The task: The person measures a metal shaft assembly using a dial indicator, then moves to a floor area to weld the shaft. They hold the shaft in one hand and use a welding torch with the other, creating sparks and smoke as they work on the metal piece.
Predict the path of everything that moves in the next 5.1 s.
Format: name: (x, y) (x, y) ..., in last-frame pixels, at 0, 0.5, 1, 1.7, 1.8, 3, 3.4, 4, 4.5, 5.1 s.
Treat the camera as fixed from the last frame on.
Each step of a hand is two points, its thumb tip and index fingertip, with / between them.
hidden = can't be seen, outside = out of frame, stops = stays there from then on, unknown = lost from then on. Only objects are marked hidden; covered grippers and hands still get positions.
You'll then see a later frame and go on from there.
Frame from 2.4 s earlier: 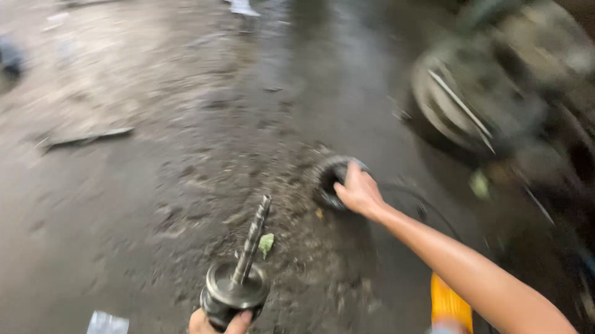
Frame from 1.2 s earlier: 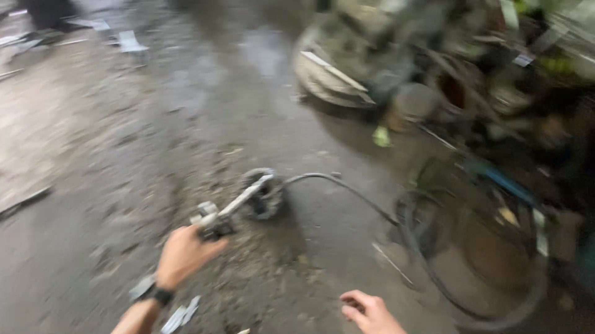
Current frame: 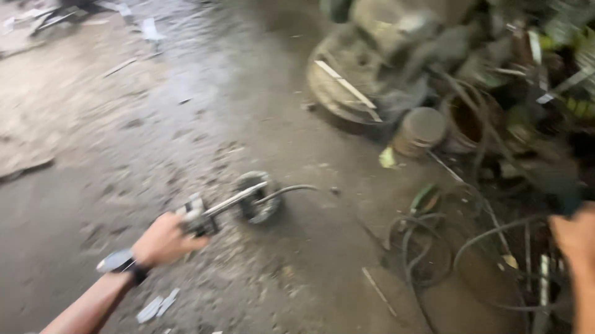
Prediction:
steel crankshaft assembly: (208, 212) (237, 207) (233, 209) (222, 215) (212, 215) (236, 209) stops
blue-handled welding electrode holder: (563, 193) (460, 200) (301, 259) (289, 249) (290, 247) (326, 223) (306, 230) (304, 229) stops
left hand: (203, 241)/(197, 228) (242, 228)/(231, 221) (234, 231)/(228, 221) (222, 226)/(227, 223) (216, 239)/(222, 232) (235, 232)/(229, 222) stops
right hand: (533, 220)/(554, 224) (454, 207)/(447, 208) (307, 273)/(315, 260) (292, 261)/(304, 245) (294, 260)/(303, 245) (325, 246)/(336, 230) (306, 246)/(316, 239) (305, 245)/(313, 238) stops

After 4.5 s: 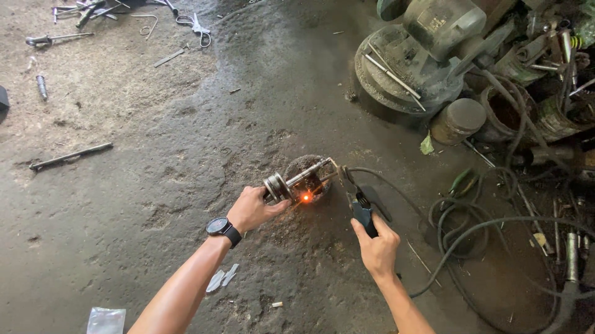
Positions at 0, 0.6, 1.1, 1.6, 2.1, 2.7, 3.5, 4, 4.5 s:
left hand: (287, 203)/(274, 196) (283, 203)/(278, 196) (287, 207)/(272, 201) (286, 207)/(271, 202) (283, 206)/(277, 201) (283, 199)/(266, 208) (274, 208)/(277, 204) (286, 204)/(275, 202) (283, 199)/(264, 213)

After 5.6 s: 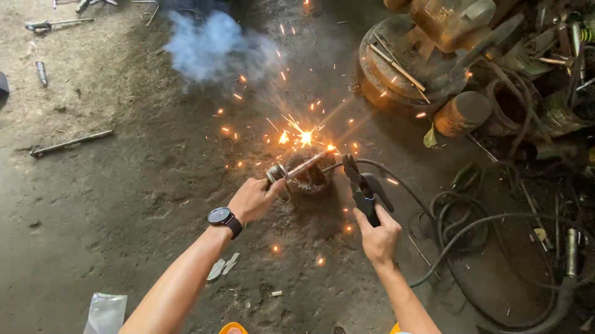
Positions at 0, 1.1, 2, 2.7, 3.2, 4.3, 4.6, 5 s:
left hand: (283, 182)/(269, 196) (269, 194)/(276, 186) (282, 183)/(269, 198) (284, 190)/(278, 193) (287, 187)/(275, 192) (289, 189)/(286, 185) (289, 187)/(279, 190) (286, 181)/(270, 196)
right hand: (356, 210)/(366, 207) (357, 215)/(368, 200) (355, 212)/(365, 209) (356, 210)/(372, 196) (357, 210)/(367, 206) stops

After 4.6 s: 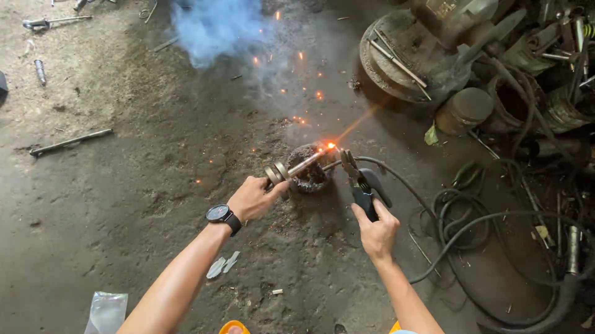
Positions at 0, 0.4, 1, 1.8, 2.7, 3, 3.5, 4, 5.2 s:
left hand: (286, 186)/(275, 189) (282, 180)/(266, 195) (279, 187)/(279, 181) (277, 179)/(268, 193) (276, 184)/(270, 193) (281, 190)/(272, 195) (273, 179)/(260, 200) (274, 180)/(267, 197) (272, 178)/(259, 200)
right hand: (354, 205)/(364, 199) (354, 206)/(365, 203) (354, 204)/(371, 192) (352, 205)/(362, 202) (352, 204)/(369, 187) (351, 205)/(360, 192) (351, 206)/(361, 203) (351, 206)/(364, 190) (350, 205)/(359, 201)

